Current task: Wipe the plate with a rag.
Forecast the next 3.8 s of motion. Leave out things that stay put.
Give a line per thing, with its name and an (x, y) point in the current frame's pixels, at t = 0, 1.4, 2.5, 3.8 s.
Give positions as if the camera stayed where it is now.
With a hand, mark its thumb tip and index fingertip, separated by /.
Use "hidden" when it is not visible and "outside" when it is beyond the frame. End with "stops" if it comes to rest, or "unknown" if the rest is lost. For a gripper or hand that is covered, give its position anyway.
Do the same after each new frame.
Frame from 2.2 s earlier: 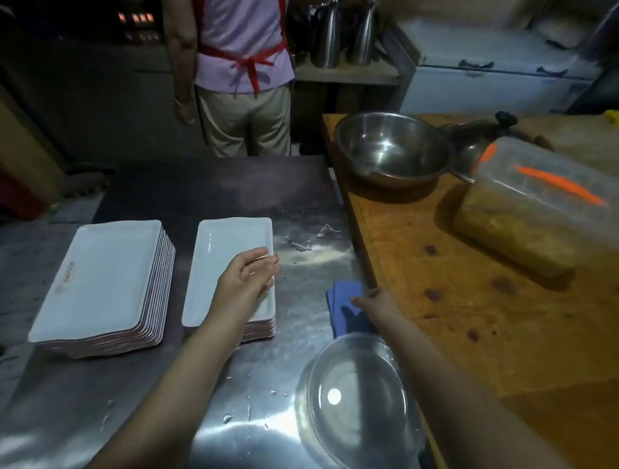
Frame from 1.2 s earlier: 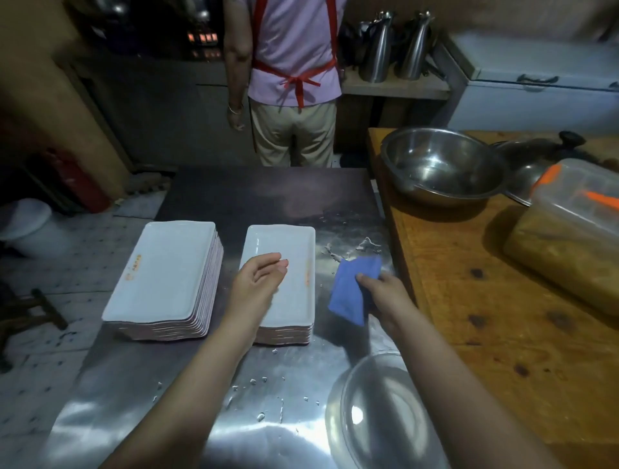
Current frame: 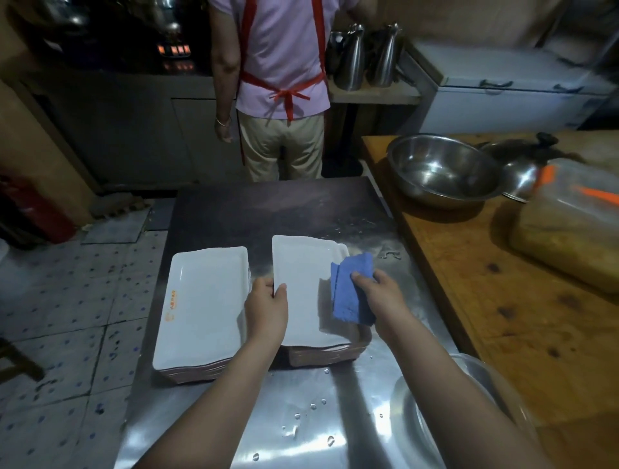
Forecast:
blue rag: (352, 288) outside (268, 419) (312, 395)
white rectangular plate: (309, 292) outside outside outside
left hand: (279, 283)/(277, 286) outside outside/(266, 442) outside/(292, 461)
right hand: (352, 271)/(352, 273) outside/(371, 447) (268, 447)/(263, 380) (318, 424)/(325, 357)

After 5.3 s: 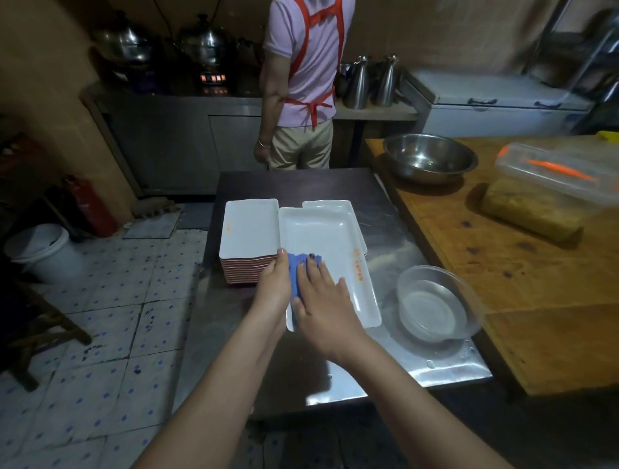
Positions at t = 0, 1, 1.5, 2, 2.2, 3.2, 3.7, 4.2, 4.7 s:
blue rag: (299, 271) (339, 257) (339, 265) (339, 282) (353, 272) (392, 309) (385, 301) (366, 259) (345, 227)
white rectangular plate: (328, 269) (325, 275) (328, 290) (317, 294) (331, 301) (349, 335) (362, 332) stops
white rectangular plate: (340, 215) (340, 215) (340, 215) (340, 215) (340, 215) (340, 215) (340, 215) (340, 215) (329, 226)
left hand: (281, 247)/(299, 254) (288, 250)/(305, 257) (289, 264)/(307, 268) (277, 269)/(296, 274) (290, 276)/(308, 280) (326, 318)/(333, 325) (334, 324)/(328, 328) (318, 247)/(312, 248) (316, 228)/(306, 229)
right hand: (296, 292)/(299, 257) (341, 267)/(345, 238) (343, 275)/(346, 250) (339, 295)/(339, 269) (353, 275)/(358, 260) (390, 300)/(397, 294) (382, 290)/(390, 281) (366, 250)/(372, 244) (345, 218)/(353, 214)

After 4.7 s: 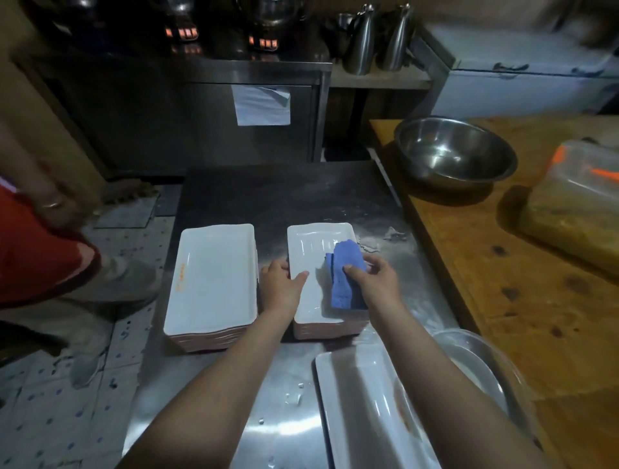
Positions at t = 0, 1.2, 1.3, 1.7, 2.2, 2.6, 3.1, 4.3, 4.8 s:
blue rag: (345, 275) (388, 299) (386, 320) (396, 358) (351, 316) (337, 341) (350, 277) (321, 286) (297, 381)
white rectangular plate: (323, 272) (364, 294) (373, 310) (393, 356) (399, 371) (369, 382) (356, 375) (325, 406) (299, 376)
left hand: (305, 270)/(292, 267) (326, 282)/(324, 278) (336, 293)/(340, 291) (352, 338)/(361, 334) (336, 341)/(350, 329) (293, 340)/(325, 346) (287, 339)/(320, 350) (252, 360)/(286, 379) (224, 343)/(253, 349)
right hand: (345, 262)/(356, 255) (388, 278)/(402, 262) (382, 300)/(396, 278) (401, 349)/(406, 298) (348, 341)/(337, 291) (336, 368)/(328, 313) (350, 295)/(349, 253) (307, 309)/(310, 258) (246, 421)/(244, 355)

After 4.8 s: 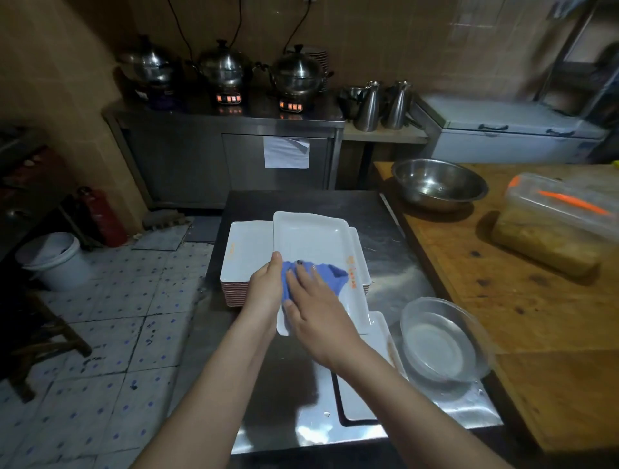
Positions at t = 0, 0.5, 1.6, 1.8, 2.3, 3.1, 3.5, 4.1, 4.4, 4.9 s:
blue rag: (317, 277) (322, 285) (306, 286) (319, 263) (307, 272) (311, 302) (340, 292) (404, 318) (411, 332) (407, 334)
white rectangular plate: (318, 274) (301, 275) (293, 279) (313, 287) (330, 295) (295, 284) (309, 295) (343, 333) (354, 357) (355, 360)
left hand: (276, 251)/(291, 261) (264, 253)/(279, 260) (257, 256)/(274, 261) (272, 261)/(289, 267) (289, 266)/(305, 275) (259, 259)/(275, 265) (275, 272)/(292, 280) (315, 309)/(329, 313) (335, 334)/(345, 345) (333, 345)/(332, 356)
right hand: (287, 293)/(286, 263) (320, 292)/(319, 272) (307, 290)/(312, 272) (324, 270)/(327, 244) (309, 282)/(309, 255) (312, 304)/(310, 287) (336, 298)/(344, 271) (404, 300)/(410, 291) (410, 320)/(416, 305) (405, 320)/(409, 304)

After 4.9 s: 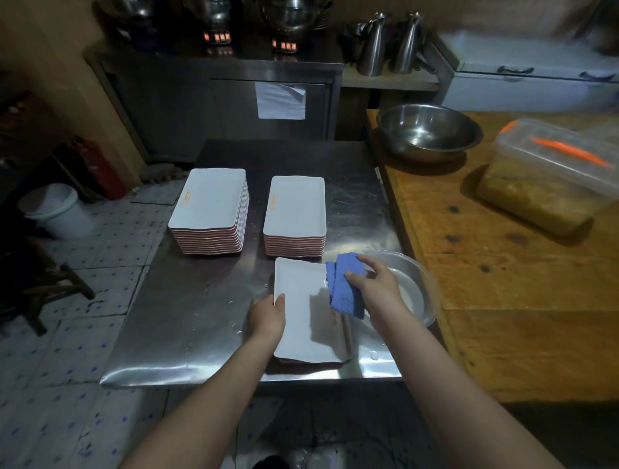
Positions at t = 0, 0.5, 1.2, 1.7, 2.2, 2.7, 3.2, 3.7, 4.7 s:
blue rag: (346, 284) (342, 284) (319, 234) (308, 210) (310, 199) (295, 201) (313, 238) (301, 225) (307, 253)
white rectangular plate: (309, 310) (313, 313) (316, 334) stops
white rectangular plate: (295, 206) (295, 206) (295, 206) (291, 199) (284, 192) (294, 196) (317, 234) (333, 270) (299, 275)
left hand: (278, 293)/(280, 304) (287, 299)/(278, 305) (271, 208)/(264, 211) (274, 204)/(271, 206) (264, 189)/(262, 195) (271, 185)/(283, 199) (285, 217)/(298, 223) (284, 238)/(305, 240) (262, 239)/(285, 255)
right hand: (346, 271)/(353, 255) (338, 273)/(354, 261) (318, 226)/(326, 222) (307, 204)/(314, 202) (310, 192)/(316, 191) (292, 190)/(302, 184) (313, 225)/(326, 198) (300, 224)/(301, 196) (301, 262)/(311, 229)

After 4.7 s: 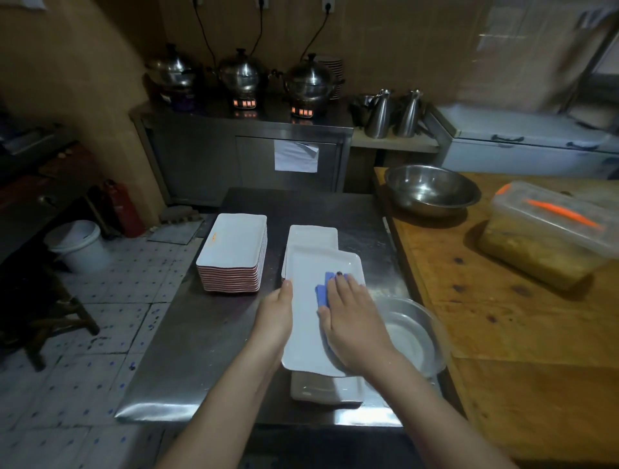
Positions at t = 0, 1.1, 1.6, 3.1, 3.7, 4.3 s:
blue rag: (326, 293) (324, 308) (341, 290) (334, 305) (328, 318) (351, 306)
white rectangular plate: (323, 310) (337, 292) (335, 305) (322, 313) (318, 319) (317, 326)
left hand: (288, 278)/(307, 293) (294, 266)/(315, 275) (299, 273)/(317, 287) (288, 282)/(305, 298) (283, 289)/(301, 303) (281, 298)/(299, 311)
right hand: (321, 301)/(330, 271) (325, 322)/(323, 282) (337, 299)/(340, 269) (327, 313)/(331, 290) (322, 327)/(324, 301) (346, 307)/(363, 287)

